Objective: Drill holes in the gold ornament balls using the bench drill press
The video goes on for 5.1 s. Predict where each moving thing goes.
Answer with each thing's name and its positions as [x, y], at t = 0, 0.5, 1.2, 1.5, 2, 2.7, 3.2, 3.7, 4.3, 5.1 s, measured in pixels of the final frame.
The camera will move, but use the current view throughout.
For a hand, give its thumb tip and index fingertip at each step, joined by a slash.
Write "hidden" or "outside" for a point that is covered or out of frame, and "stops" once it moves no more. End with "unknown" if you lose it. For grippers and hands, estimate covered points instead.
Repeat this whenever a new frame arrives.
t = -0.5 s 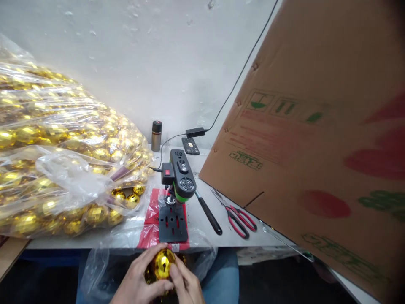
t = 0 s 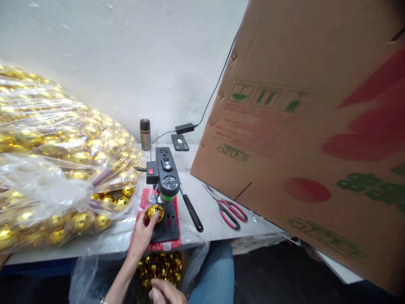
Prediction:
gold ornament ball: [156, 214] [164, 216] [166, 218] [167, 218] [167, 218] [169, 217] [168, 216] hidden hidden hidden
gold ornament ball: hidden hidden hidden hidden hidden hidden hidden hidden [134, 189] [153, 213]
black drill press lever handle: [192, 212] [192, 212] [188, 224] [190, 226] [189, 227] [190, 226] [190, 225] [190, 217] [190, 218] [194, 211]
left hand: [156, 210]/[152, 207] [166, 219]/[164, 206] [168, 225]/[167, 210] [168, 225]/[167, 210] [169, 225]/[168, 210] [170, 226]/[168, 209] [171, 225]/[167, 208] [133, 204]/[135, 197] [137, 181]/[136, 185] [154, 208]/[149, 204]

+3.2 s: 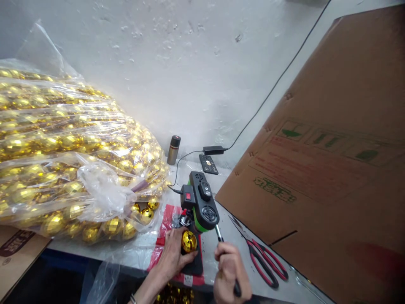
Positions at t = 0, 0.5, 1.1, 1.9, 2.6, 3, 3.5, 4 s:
gold ornament ball: hidden hidden [160, 202] [174, 234] [186, 241] [188, 242] stops
black drill press lever handle: [229, 269] [234, 260] [233, 261] [241, 256] [239, 259] [241, 261] [228, 271] [228, 271]
left hand: [190, 253]/[188, 231] [157, 218]/[157, 211] [165, 196]/[161, 199] [178, 229]/[170, 222] [188, 248]/[183, 229] [192, 249]/[187, 232] stops
right hand: [228, 253]/[218, 269] [230, 243]/[218, 258] [230, 245]/[221, 267] [233, 234]/[224, 254] [232, 239]/[223, 258] [232, 240]/[225, 257] [223, 258]/[212, 268] [224, 260]/[213, 271]

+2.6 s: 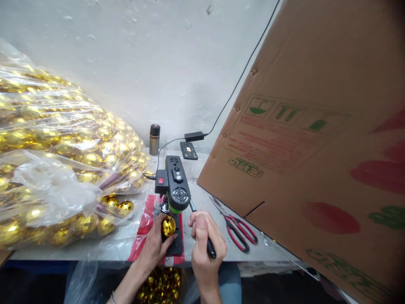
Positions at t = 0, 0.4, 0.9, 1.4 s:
black drill press lever handle: [204, 235] [205, 236] [199, 246] [199, 247]
right hand: [199, 217]/[190, 236] [199, 218]/[191, 235] [195, 236]/[186, 247] [195, 237]/[187, 249]

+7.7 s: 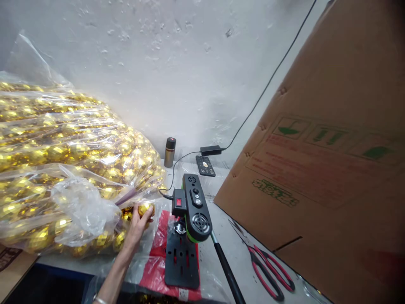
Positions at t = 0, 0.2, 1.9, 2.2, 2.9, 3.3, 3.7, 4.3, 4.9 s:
gold ornament ball: [146, 210] [147, 221] [143, 219] [143, 214] [154, 270] [167, 288] [168, 250] [181, 252] [184, 254]
black drill press lever handle: [228, 273] [228, 273] [228, 273] [228, 273] [228, 273] [228, 273] [228, 273] [228, 273] [221, 287]
left hand: [152, 206]/[148, 201] [147, 216]/[146, 213] [147, 222]/[149, 217] [144, 215]/[143, 215] [156, 251]/[158, 267] [158, 273]/[167, 268] [172, 246]/[168, 239] [183, 257]/[182, 240] [186, 262]/[185, 244]

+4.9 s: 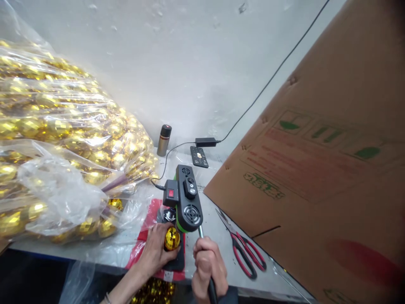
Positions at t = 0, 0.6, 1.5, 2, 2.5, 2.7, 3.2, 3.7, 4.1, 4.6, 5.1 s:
gold ornament ball: [171, 238] [172, 238] [174, 237] [163, 261] hidden hidden hidden hidden hidden hidden hidden
gold ornament ball: hidden hidden hidden hidden hidden hidden [134, 206] [151, 219] [164, 230] [171, 236] [172, 237]
black drill press lever handle: [208, 270] [206, 266] [196, 254] [202, 260] [211, 268] [211, 270] [210, 268] [212, 266] [212, 268] [212, 269] [206, 270]
left hand: [173, 246]/[173, 229] [173, 246]/[174, 228] [176, 248]/[175, 228] [168, 271]/[163, 233] [125, 201]/[128, 202] [125, 207]/[128, 202] [139, 209]/[139, 205] [151, 209]/[155, 206] [168, 234]/[165, 219] [174, 245]/[174, 228] [173, 248]/[174, 231]
right hand: [204, 254]/[193, 265] [205, 258]/[190, 267] [192, 256]/[181, 263] unknown

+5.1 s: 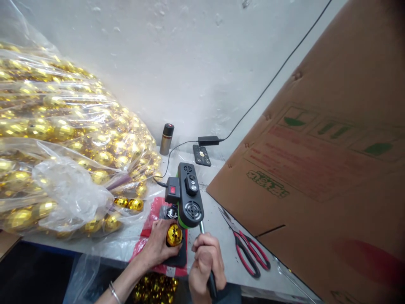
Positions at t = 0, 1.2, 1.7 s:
black drill press lever handle: [208, 266] [207, 257] [206, 253]

